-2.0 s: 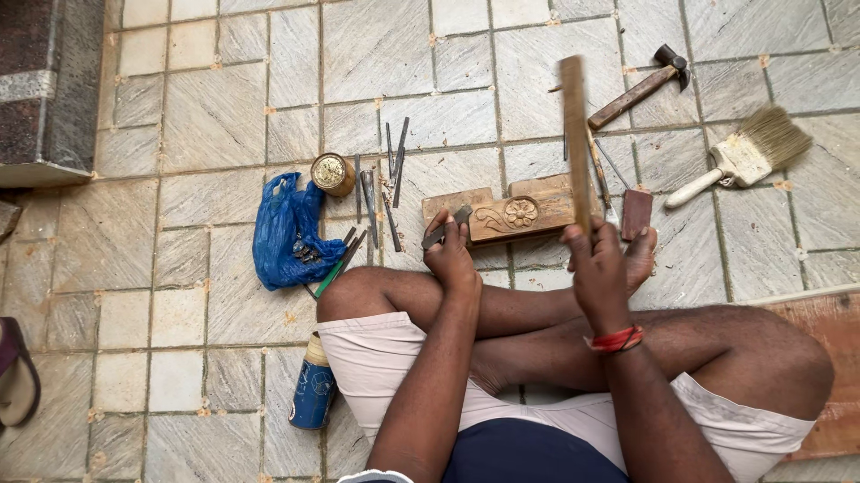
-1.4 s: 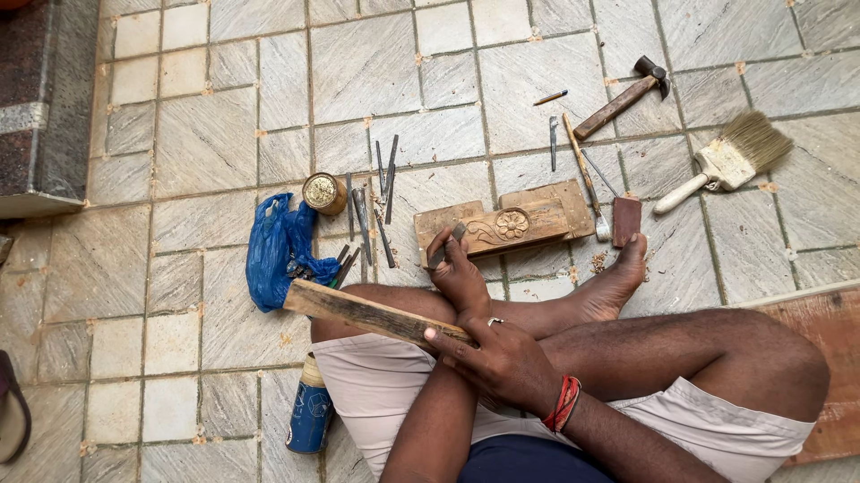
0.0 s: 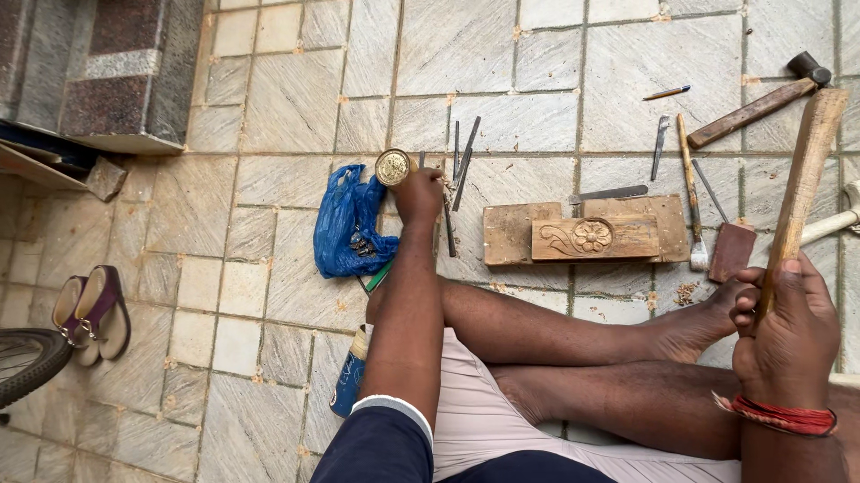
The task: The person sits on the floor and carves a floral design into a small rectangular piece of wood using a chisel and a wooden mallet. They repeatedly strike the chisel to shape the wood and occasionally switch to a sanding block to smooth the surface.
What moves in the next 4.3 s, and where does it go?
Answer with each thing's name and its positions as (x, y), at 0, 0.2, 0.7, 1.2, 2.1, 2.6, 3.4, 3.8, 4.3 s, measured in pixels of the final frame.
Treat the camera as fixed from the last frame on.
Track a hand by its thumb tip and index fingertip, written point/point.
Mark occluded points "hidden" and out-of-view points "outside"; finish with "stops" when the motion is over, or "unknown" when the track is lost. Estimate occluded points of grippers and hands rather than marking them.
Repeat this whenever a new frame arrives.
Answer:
wooden stick mallet: (801, 195) (800, 198) (767, 192) (740, 178) (569, 192) (511, 164) (515, 204) (496, 193) (519, 200)
thin dark carving chisel: hidden hidden hidden (487, 218) (506, 210) (509, 211) (511, 219) (510, 219) (517, 220)
left hand: (434, 181)/(437, 173) (441, 170)/(443, 170) (470, 160)/(458, 165) (506, 220)/(501, 213) (522, 217)/(521, 212) (523, 218)/(522, 213) stops
right hand: (791, 260)/(774, 257) (786, 263)/(772, 257) (756, 264)/(749, 244) (727, 275)/(724, 252) (626, 284)/(633, 243) (592, 263)/(597, 216) (583, 258)/(562, 216) (575, 259)/(555, 219) (585, 262)/(565, 222)

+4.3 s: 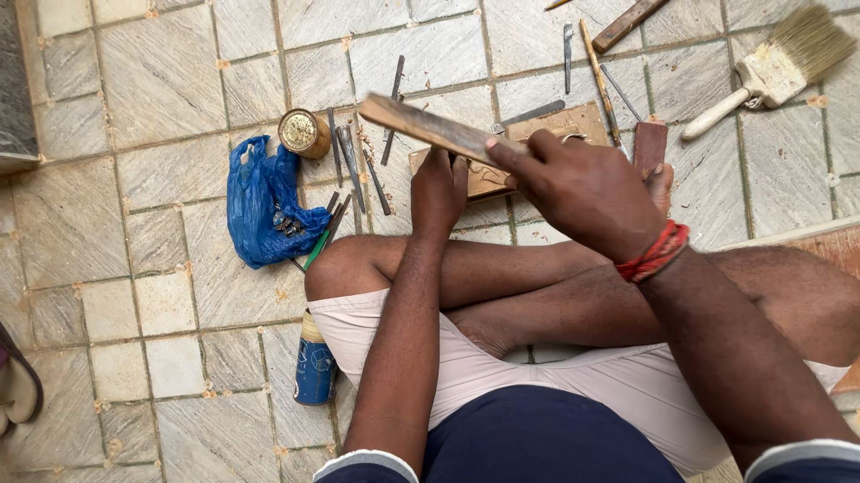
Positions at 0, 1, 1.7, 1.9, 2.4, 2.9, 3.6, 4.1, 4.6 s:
wooden stick mallet: (437, 131) (409, 107) (438, 120) (407, 96) (444, 109) (467, 101) (386, 135) (415, 133) (429, 117)
right hand: (517, 182)/(488, 144) (504, 180)/(483, 133) (506, 172)/(486, 122) (505, 174)/(483, 123) (526, 175)/(508, 125) (548, 178)/(540, 129) (500, 190)/(467, 147) (513, 181)/(483, 142) (529, 181)/(503, 138)

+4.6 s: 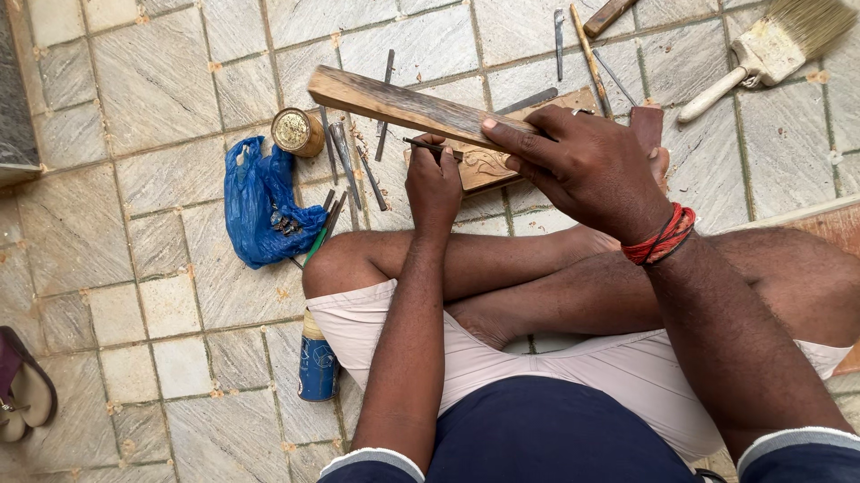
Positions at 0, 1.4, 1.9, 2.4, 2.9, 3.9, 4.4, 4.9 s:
wooden stick mallet: (410, 110) (424, 126) (432, 122) (654, 22) (681, 7) (567, 65) (587, 80) (600, 117)
wide flat steel chisel: (527, 102) (527, 102) (527, 102) (527, 102) (527, 102) (434, 103) (537, 115) (515, 148)
thin dark carving chisel: (433, 146) (442, 147) (443, 143) (403, 90) (461, 91) stops
left hand: (446, 149)/(441, 143) (453, 145)/(436, 135) (456, 145)/(443, 144) (411, 115)/(402, 98) (507, 98)/(509, 97) (438, 95)/(441, 81) (532, 120)/(546, 121) (567, 143)/(567, 155)
right hand: (513, 169)/(483, 127) (501, 170)/(482, 136) (509, 165)/(495, 129) (677, 102)/(675, 76) (695, 84)/(688, 65) (596, 143)/(590, 123) (611, 159)/(605, 142) (603, 192)/(597, 184)

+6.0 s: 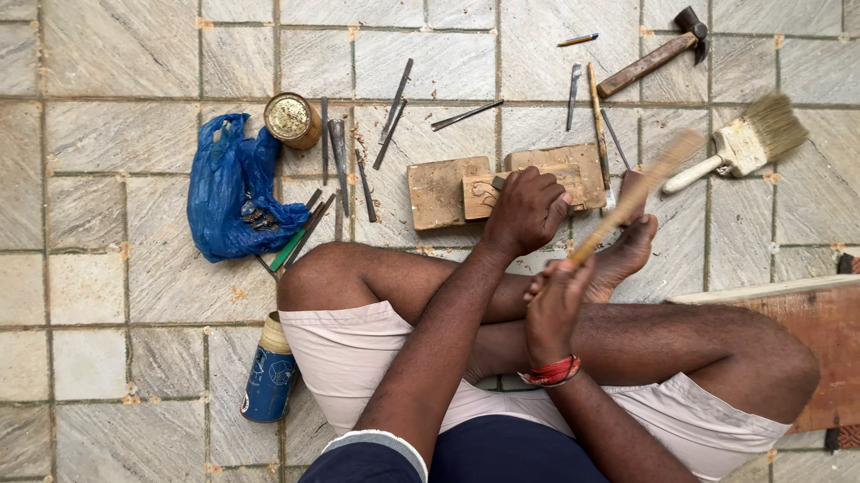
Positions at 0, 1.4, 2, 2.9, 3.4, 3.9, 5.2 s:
wooden stick mallet: (632, 199) (623, 174) (581, 155) (631, 145) (635, 151) (596, 147) (622, 145)
left hand: (564, 196)/(558, 199) (563, 185)/(553, 189) (562, 179)/(552, 183) (568, 178)/(553, 182) (561, 175)/(551, 181) stops
right hand: (564, 259)/(577, 236) (576, 245)/(597, 219) (566, 238)/(579, 211) (604, 224)/(610, 199) (586, 237)/(605, 208) (569, 228)/(585, 201) (595, 224)/(606, 199)

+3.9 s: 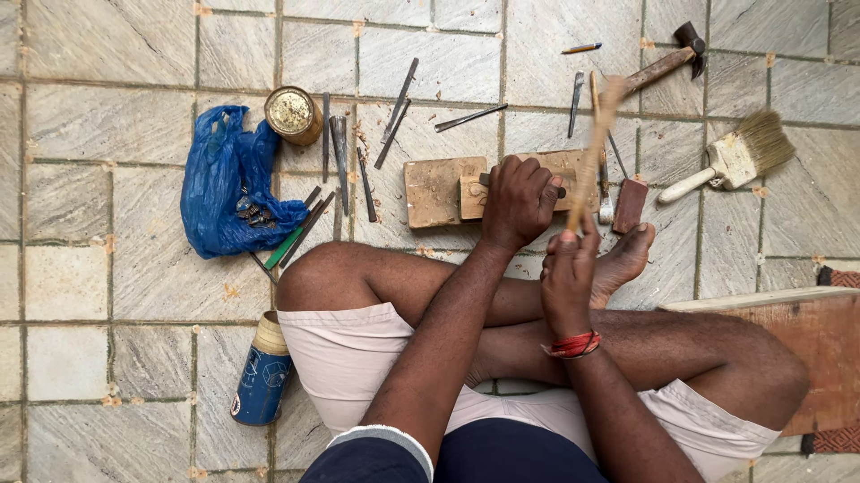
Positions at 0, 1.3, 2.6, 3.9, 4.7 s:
wooden stick mallet: (594, 154) (618, 152) (655, 174) (628, 158) (455, 133)
wide flat steel chisel: (519, 185) (519, 181) (402, 110) (450, 158) (450, 158)
thin dark carving chisel: (470, 117) (470, 117) (470, 117) (438, 152) (441, 152)
left hand: (560, 180)/(547, 186) (559, 177)/(545, 186) (397, 106)/(390, 113) (449, 162)/(440, 156) (453, 166)/(439, 153)
right hand: (567, 233)/(581, 207) (592, 229)/(601, 205) (636, 234)/(628, 215) (608, 243)/(608, 215) (514, 216)/(526, 167)

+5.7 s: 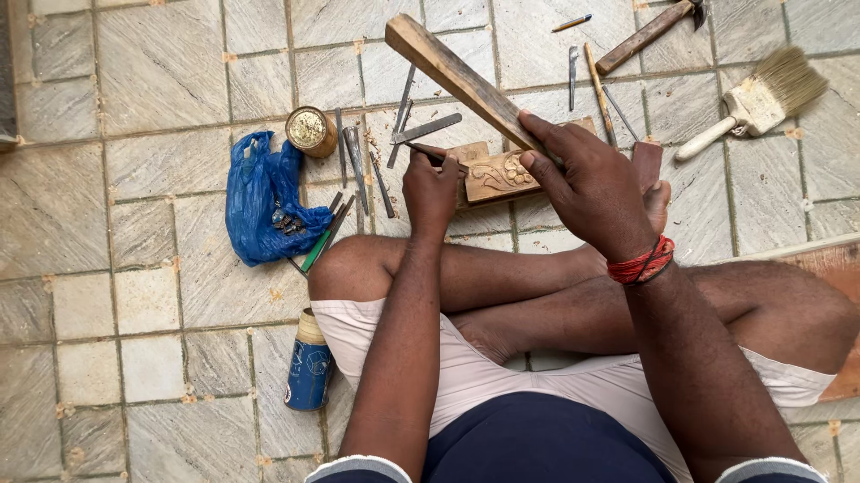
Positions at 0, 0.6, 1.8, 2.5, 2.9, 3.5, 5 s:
wooden stick mallet: (464, 85) (451, 92) (383, 123) (421, 135) (418, 108) (384, 120) (460, 86)
right hand: (524, 157)/(527, 115) (518, 169)/(517, 123) (482, 177)/(460, 137) (502, 174)/(481, 138) (512, 168)/(496, 123) (493, 181)/(473, 130) (542, 158)/(535, 108)

